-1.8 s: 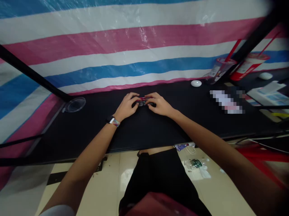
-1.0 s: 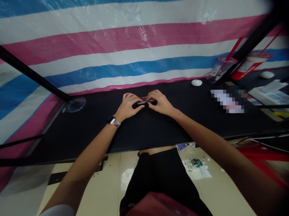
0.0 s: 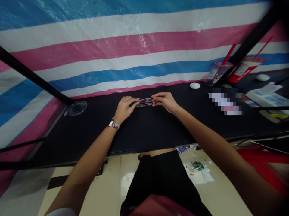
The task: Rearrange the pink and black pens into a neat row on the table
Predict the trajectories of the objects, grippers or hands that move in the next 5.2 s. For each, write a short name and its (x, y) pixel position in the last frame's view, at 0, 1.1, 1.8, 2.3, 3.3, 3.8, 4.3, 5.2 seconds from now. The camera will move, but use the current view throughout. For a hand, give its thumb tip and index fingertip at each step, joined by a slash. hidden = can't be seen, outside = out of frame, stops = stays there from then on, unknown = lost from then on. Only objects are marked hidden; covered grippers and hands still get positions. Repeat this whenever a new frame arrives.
black pen: (144, 100) (144, 99) (144, 98) (139, 96) (137, 94) (137, 95) (144, 97) (143, 99)
left hand: (139, 103)/(140, 101) (136, 101)/(136, 99) (133, 97)/(133, 104) (132, 98)/(131, 96) (131, 96)/(129, 95) (131, 97)/(129, 95) (135, 98)/(136, 100) (139, 101)/(136, 92)
right hand: (152, 98)/(152, 98) (153, 96)/(153, 96) (154, 96)/(155, 96) (159, 95)/(157, 93) (161, 92)/(160, 91) (161, 93)/(159, 91) (154, 96)/(153, 95) (153, 97)/(152, 97)

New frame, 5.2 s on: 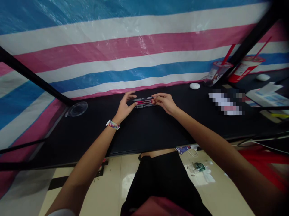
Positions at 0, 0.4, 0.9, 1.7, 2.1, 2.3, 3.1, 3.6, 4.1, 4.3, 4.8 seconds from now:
left hand: (139, 101)/(136, 92) (137, 100)/(137, 96) (137, 101)/(138, 99) (137, 100)/(138, 97) (137, 100)/(138, 97) (136, 99)/(137, 96) (136, 99)/(136, 96) (136, 99)/(137, 96) stops
right hand: (153, 97)/(152, 97) (153, 97)/(152, 96) (153, 97)/(152, 96) (157, 95)/(152, 93) (156, 96)/(152, 93) (157, 94)/(151, 93) (155, 95)/(153, 92) (156, 93)/(151, 92) (156, 93)/(153, 91) (159, 89)/(153, 91) (156, 90)/(153, 94)

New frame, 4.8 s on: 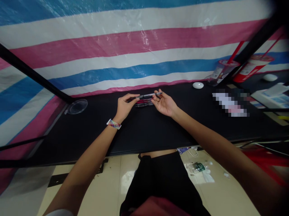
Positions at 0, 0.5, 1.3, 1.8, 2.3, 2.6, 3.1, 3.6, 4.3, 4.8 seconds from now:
black pen: (149, 95) (147, 93) (146, 96) (145, 98) (146, 98) (146, 98) (146, 100) stops
black pen: (145, 106) (145, 106) (145, 106) (145, 106) (145, 106) (147, 105) (147, 108) (145, 109) (143, 109) (146, 100)
left hand: (139, 98)/(140, 95) (137, 96)/(139, 98) (137, 98)/(139, 96) (135, 99)/(138, 98) (135, 93)/(136, 90) (135, 92)/(139, 89) (137, 95)/(141, 92) (137, 96)/(141, 93) (141, 98)/(144, 97) (143, 101)/(144, 99)
right hand: (158, 89)/(155, 93) (157, 90)/(158, 91) (156, 96)/(153, 95) (159, 97)/(153, 97) (157, 92)/(153, 89) (153, 94)/(150, 90) (154, 97)/(150, 93) (150, 104)/(148, 106) (147, 110)/(146, 111) (152, 98)/(151, 99)

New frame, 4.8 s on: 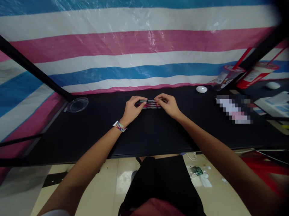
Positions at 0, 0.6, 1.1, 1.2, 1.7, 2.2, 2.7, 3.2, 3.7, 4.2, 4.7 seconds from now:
black pen: (149, 101) (150, 99) (150, 100) (150, 99) (150, 100) (150, 100) (149, 98) (149, 98) (148, 97) (141, 94) (141, 93)
left hand: (146, 102)/(148, 100) (143, 99)/(145, 98) (144, 100)/(145, 100) (144, 101)/(146, 100) (142, 104)/(146, 100) (143, 103)/(147, 97) (141, 100)/(142, 100) (140, 98)/(140, 100) (137, 96)/(137, 103) (134, 94)/(134, 93) (133, 94)/(134, 92)
right hand: (155, 100)/(155, 100) (157, 99)/(156, 97) (156, 99)/(156, 98) (157, 99)/(156, 98) (156, 100)/(155, 98) (156, 99)/(156, 97) (159, 97)/(158, 96) (159, 96)/(159, 95) (160, 96)/(159, 96) (164, 94)/(163, 93) (167, 93)/(165, 91)

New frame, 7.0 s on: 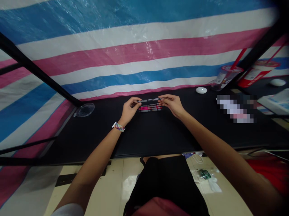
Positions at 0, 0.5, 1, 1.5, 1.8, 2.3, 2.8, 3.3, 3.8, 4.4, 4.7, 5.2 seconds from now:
black pen: (149, 100) (149, 101) (148, 103) (149, 103) (150, 103) (153, 102) (154, 102) (155, 102) (154, 102) (155, 102) (152, 101) (152, 102)
left hand: (142, 103)/(141, 100) (141, 101)/(141, 97) (144, 105)/(142, 96) (144, 105)/(144, 103) (144, 105)/(144, 104) (146, 107)/(148, 103) (148, 108)/(150, 105) (149, 108)/(150, 105) (148, 107)/(149, 104) (148, 107)/(149, 104) (145, 104)/(147, 103) (143, 104)/(144, 102)

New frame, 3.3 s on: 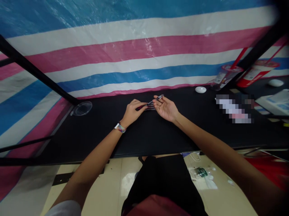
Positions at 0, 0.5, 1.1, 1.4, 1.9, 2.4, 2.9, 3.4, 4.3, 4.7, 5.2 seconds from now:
black pen: (154, 101) (153, 101) (153, 101) (151, 100) (151, 101) (150, 99) (148, 99) (148, 102) (148, 103) (148, 104) (145, 104)
left hand: (147, 107)/(149, 104) (146, 106)/(148, 103) (146, 106)/(148, 103) (144, 104)/(146, 102) (142, 103)/(143, 101) (140, 102)/(142, 100) (140, 100)/(141, 99) (139, 103)/(142, 102) stops
right hand: (161, 95)/(155, 96) (160, 97)/(156, 97) (161, 95)/(156, 96) (158, 96)/(155, 95) (160, 97)/(159, 99) (159, 103)/(157, 96) (157, 99)/(154, 98) (157, 101)/(154, 102) (158, 103)/(154, 103) (157, 103)/(153, 104) (151, 113)/(148, 114)

